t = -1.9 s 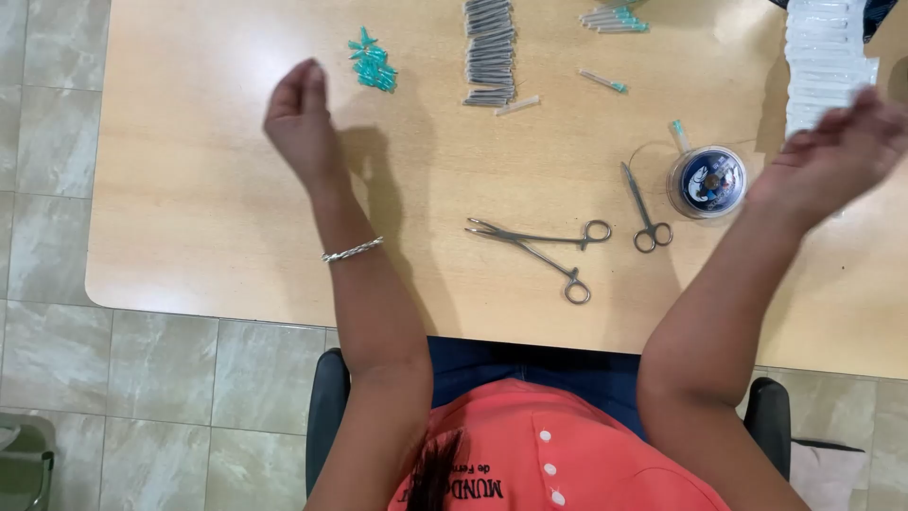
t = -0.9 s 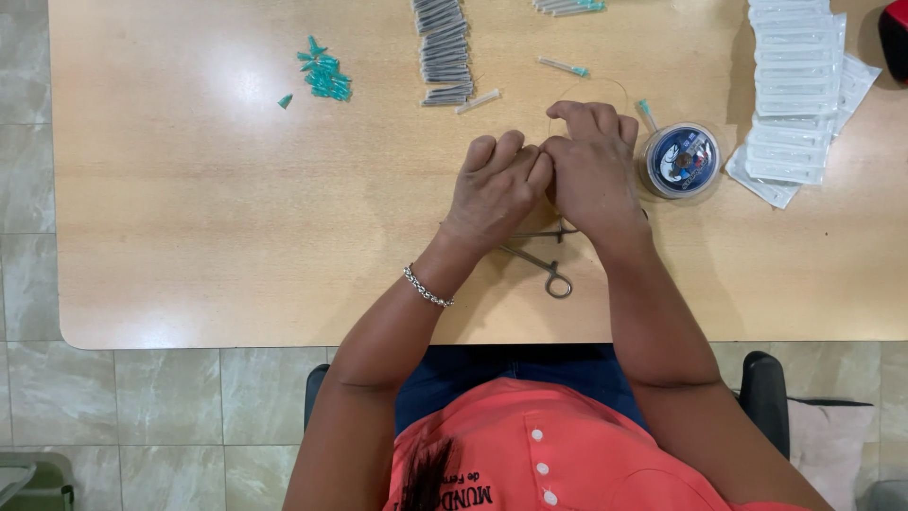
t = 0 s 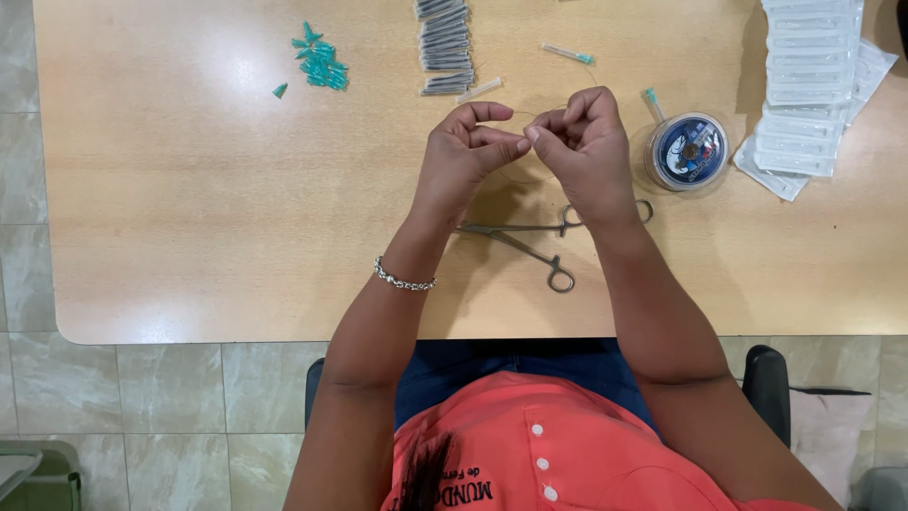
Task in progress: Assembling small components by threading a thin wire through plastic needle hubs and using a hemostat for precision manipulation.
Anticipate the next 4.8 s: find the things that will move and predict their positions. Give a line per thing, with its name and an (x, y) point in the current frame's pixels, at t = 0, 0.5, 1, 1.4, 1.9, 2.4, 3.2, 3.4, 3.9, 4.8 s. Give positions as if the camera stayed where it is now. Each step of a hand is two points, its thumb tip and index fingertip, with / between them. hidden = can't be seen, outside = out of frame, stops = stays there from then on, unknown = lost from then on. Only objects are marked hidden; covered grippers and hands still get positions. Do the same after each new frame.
steel hemostat clamp: (516, 240) (516, 240) (516, 240) (516, 240) (516, 240) (516, 240) (516, 240) (516, 240) (509, 243) (515, 162)
thin dark wire: (532, 114) (518, 135) (521, 134) (522, 135) (522, 134) (522, 134) (521, 134) (521, 134) (520, 139) (496, 135)
left hand: (527, 143)/(507, 116) (518, 153)/(522, 157) (524, 166)/(522, 164) (525, 166)/(523, 163) (524, 166)/(519, 167) (525, 166)/(519, 169) (527, 164)/(522, 167) (525, 169)/(524, 167) (494, 126)/(494, 121) (484, 107)/(481, 101)
right hand: (533, 131)/(569, 119) (535, 143)/(570, 120) (537, 142)/(563, 125) (540, 131)/(573, 121) (532, 141)/(566, 127) (536, 136)/(569, 125) (528, 150)/(555, 124) (530, 149)/(560, 121) (561, 283)/(563, 234) (560, 255)/(502, 236)

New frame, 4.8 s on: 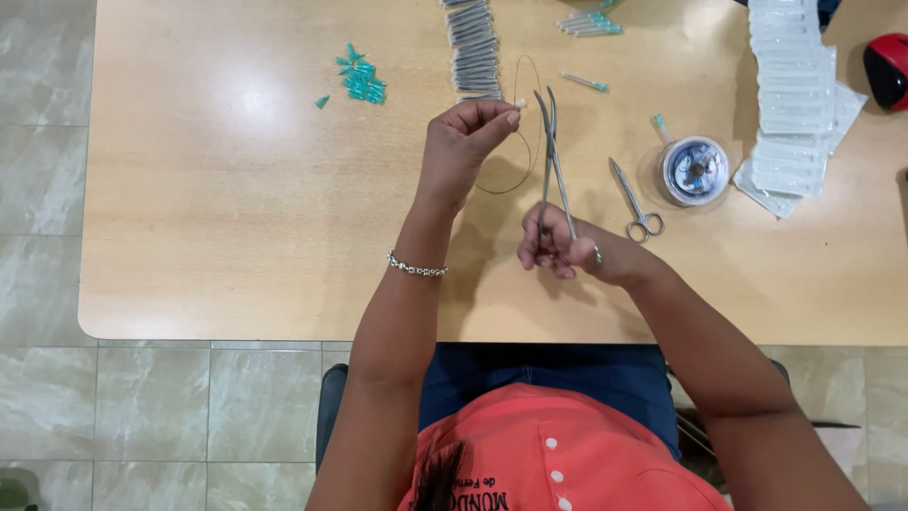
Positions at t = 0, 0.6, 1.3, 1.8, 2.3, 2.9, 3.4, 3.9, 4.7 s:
steel hemostat clamp: (552, 160) (540, 138) stops
thin dark wire: (528, 142) (528, 144) (521, 154) (523, 152) (524, 149) (530, 146) (570, 132) stops
right hand: (591, 246)/(526, 238) (607, 209)/(524, 223) (604, 212)/(532, 226) (566, 205)/(557, 224) (591, 201)/(539, 229) (607, 194)/(543, 229) (604, 191)/(546, 229) (586, 195)/(552, 230) (581, 199)/(556, 229)

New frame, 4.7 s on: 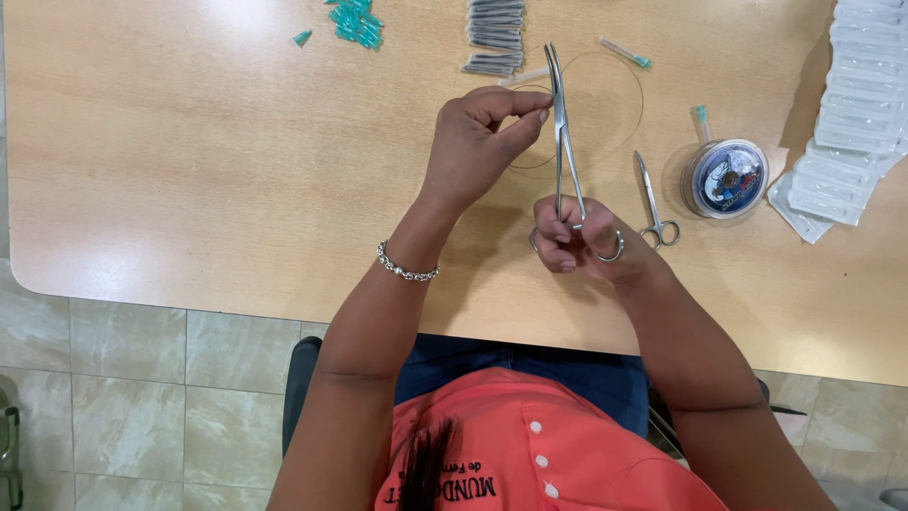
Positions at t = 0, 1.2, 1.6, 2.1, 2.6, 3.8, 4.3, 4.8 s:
steel hemostat clamp: (563, 135) (568, 135) (566, 134) (564, 205) (529, 245) (536, 252) stops
thin dark wire: (603, 116) (598, 125) (604, 116) (556, 101) (549, 123) (530, 208) (566, 205) (581, 154)
left hand: (541, 115)/(549, 102) (543, 117)/(554, 104) (540, 117)/(553, 100) (505, 82)/(512, 46) (509, 89)/(514, 77) (557, 157)/(561, 151) (569, 175)/(583, 149) (566, 171)/(585, 139)
right hand: (604, 222)/(566, 237) (617, 220)/(570, 241) (598, 224)/(575, 241) (545, 302)/(586, 269) (584, 296)/(583, 240) (582, 124)/(579, 131) (593, 133)/(589, 135) (599, 130)/(596, 134)

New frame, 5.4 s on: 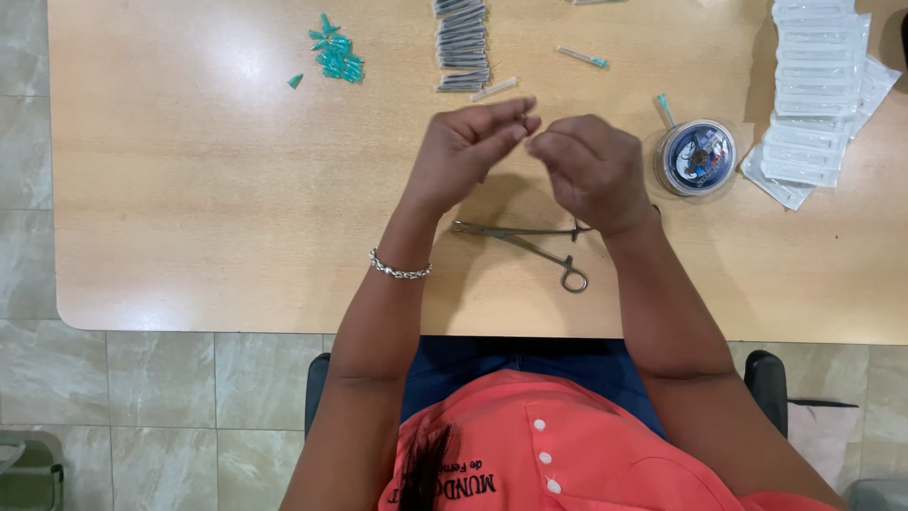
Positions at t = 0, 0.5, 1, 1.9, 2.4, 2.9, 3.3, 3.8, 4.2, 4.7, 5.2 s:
thin dark wire: (525, 122) (542, 133) (536, 118) (533, 120) (529, 169) (533, 150) (535, 144) (523, 150) (522, 156) (519, 150) (561, 116)
left hand: (526, 133)/(532, 102) (537, 151)/(548, 126) (532, 134)/(540, 113) (535, 137)/(537, 123) (530, 179)/(515, 142) (530, 153)/(522, 117) (523, 153)/(511, 116) (517, 151)/(507, 113) (517, 158)/(509, 116) (516, 154)/(504, 121) (478, 96)/(482, 109)
right hand: (538, 144)/(535, 150) (560, 125)/(558, 130) (545, 118)/(549, 123) (564, 124)/(566, 131) (533, 178)/(526, 162) (545, 137)/(546, 140) (515, 190)/(515, 123) (521, 161)/(514, 136) (522, 168)/(512, 141) (522, 150)/(526, 146) (567, 110)/(570, 110)

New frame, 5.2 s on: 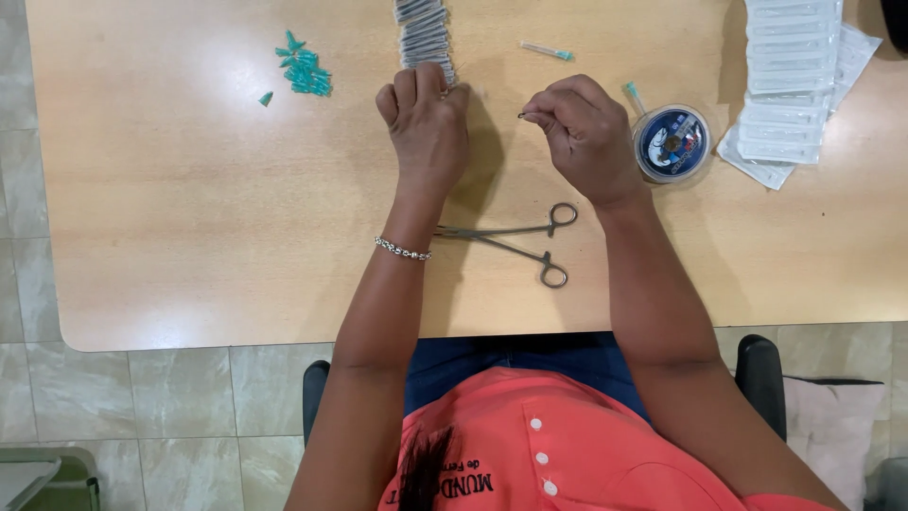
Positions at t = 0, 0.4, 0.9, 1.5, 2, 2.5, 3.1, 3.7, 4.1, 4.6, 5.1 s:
thin dark wire: (522, 115) (528, 109) (519, 113) (510, 117) (521, 107) (510, 124) (510, 140) (509, 141) (505, 137) (512, 124) (455, 105)
clear plastic needle cap: (457, 89) (497, 112) (502, 115) (496, 119) (495, 116) (482, 131) (496, 142) (498, 142) (496, 138) (502, 129) (445, 108)
left hand: (445, 99)/(449, 112) (482, 120)/(486, 118) (490, 120)/(494, 118) (492, 119)/(494, 118) (484, 126)/(511, 103) (509, 129)/(514, 132) (505, 142)/(506, 150) (505, 143)/(509, 150) (493, 126)/(516, 136) (498, 137)/(498, 148) (450, 110)/(449, 103)
right hand: (528, 109)/(530, 108) (532, 102)/(534, 102) (525, 106)/(527, 105) (515, 122)/(516, 108) (514, 141)/(525, 74) (518, 125)/(512, 111) (512, 152)/(511, 123) (508, 148)/(510, 132) (510, 139)/(512, 122) (510, 126)/(522, 108) (509, 114)/(510, 109)

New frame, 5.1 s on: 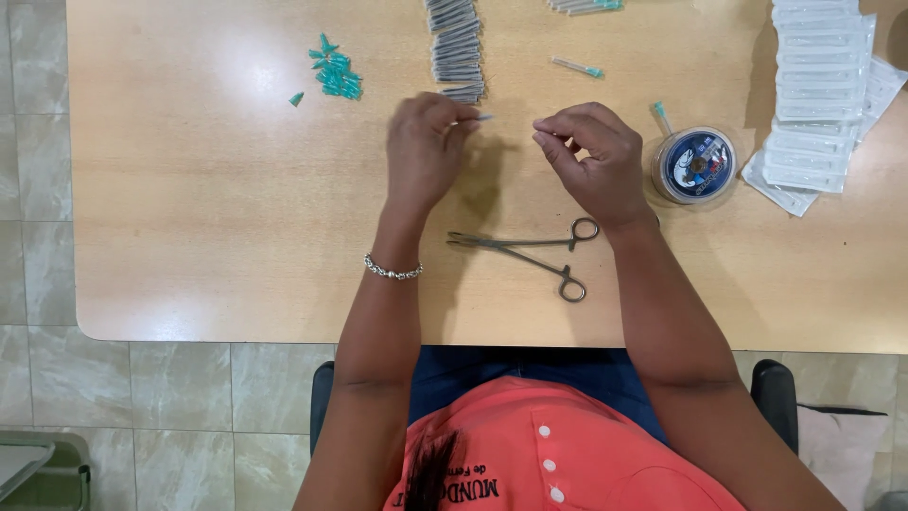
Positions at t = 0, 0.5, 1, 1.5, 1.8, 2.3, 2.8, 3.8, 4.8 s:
needle with teal hub: (589, 71) (589, 71) (576, 103) (563, 132) (556, 150) (630, 108) (558, 142) stops
clear plastic needle cap: (569, 64) (569, 64) (571, 69) (538, 126) (548, 150) (505, 131) (498, 141) hidden (498, 160)
round wire spool with blue label: (697, 163) (697, 163) (697, 163) (697, 163) (697, 163) (697, 163) (697, 163) (690, 162) (895, 143)
left hand: (477, 122)/(476, 114) (467, 117)/(463, 93) (507, 122)/(501, 115) (522, 143)/(519, 131) (530, 157)/(525, 157) (493, 135)/(501, 138) (489, 154)/(493, 137) (514, 148)/(513, 132) (601, 222)/(618, 221)
right hand: (538, 130)/(540, 125) (554, 120)/(555, 112) (588, 100)/(573, 95) (542, 122)/(534, 113) (548, 117)/(541, 98) (656, 76)/(662, 53) (621, 101)/(608, 107) (651, 197)/(719, 120) (905, 184)/outside

